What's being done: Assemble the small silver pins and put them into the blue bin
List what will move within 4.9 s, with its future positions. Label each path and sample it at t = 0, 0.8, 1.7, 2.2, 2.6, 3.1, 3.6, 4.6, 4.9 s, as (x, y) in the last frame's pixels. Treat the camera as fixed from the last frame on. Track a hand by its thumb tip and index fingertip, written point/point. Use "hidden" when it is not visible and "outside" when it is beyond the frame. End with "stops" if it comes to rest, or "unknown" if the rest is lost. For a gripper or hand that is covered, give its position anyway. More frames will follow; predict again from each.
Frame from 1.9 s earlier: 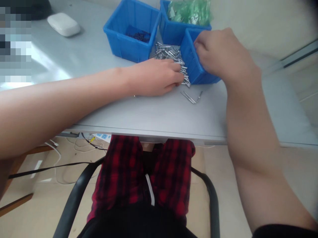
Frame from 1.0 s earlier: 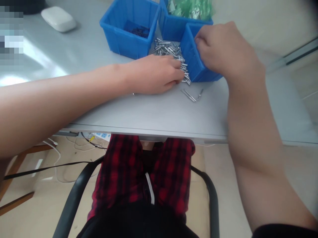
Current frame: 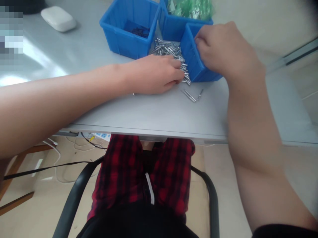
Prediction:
right hand: (203, 41)/(192, 56) (203, 40)/(191, 57) (204, 41)/(194, 52) (204, 39)/(193, 52) (203, 41)/(192, 53) (203, 40)/(192, 55) (205, 41)/(193, 54) (206, 41)/(196, 49) (205, 40)/(196, 49)

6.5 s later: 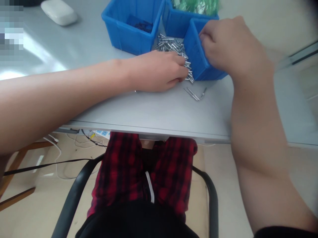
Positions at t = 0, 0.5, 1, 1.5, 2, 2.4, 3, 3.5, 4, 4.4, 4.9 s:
right hand: (208, 37)/(194, 55) (210, 39)/(197, 52) (209, 38)/(196, 52) (209, 38)/(196, 50) (210, 38)/(196, 54) (210, 37)/(199, 48) stops

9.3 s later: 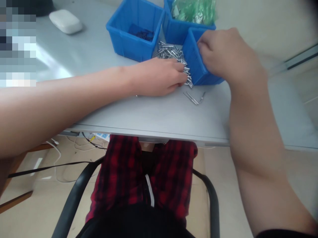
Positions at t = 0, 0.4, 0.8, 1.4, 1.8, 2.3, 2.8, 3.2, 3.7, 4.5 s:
small silver pin: hidden hidden hidden hidden hidden hidden hidden (193, 51) (189, 30) (191, 10)
left hand: (176, 83)/(177, 85) (176, 83)/(179, 85) (176, 83)/(178, 85) (178, 85)/(177, 83) (177, 87)/(175, 88) (180, 85)/(179, 84) (173, 78)/(176, 82) (183, 51)/(183, 60) (183, 30)/(184, 36) (186, 21)/(186, 26)
right hand: (206, 46)/(200, 58) (206, 46)/(201, 57) (205, 48)/(204, 55) (203, 46)/(205, 52) (204, 47)/(204, 53) (205, 47)/(201, 57) (203, 48)/(193, 59) (206, 23)/(192, 18) (187, 33)/(184, 49) (186, 28)/(173, 19)

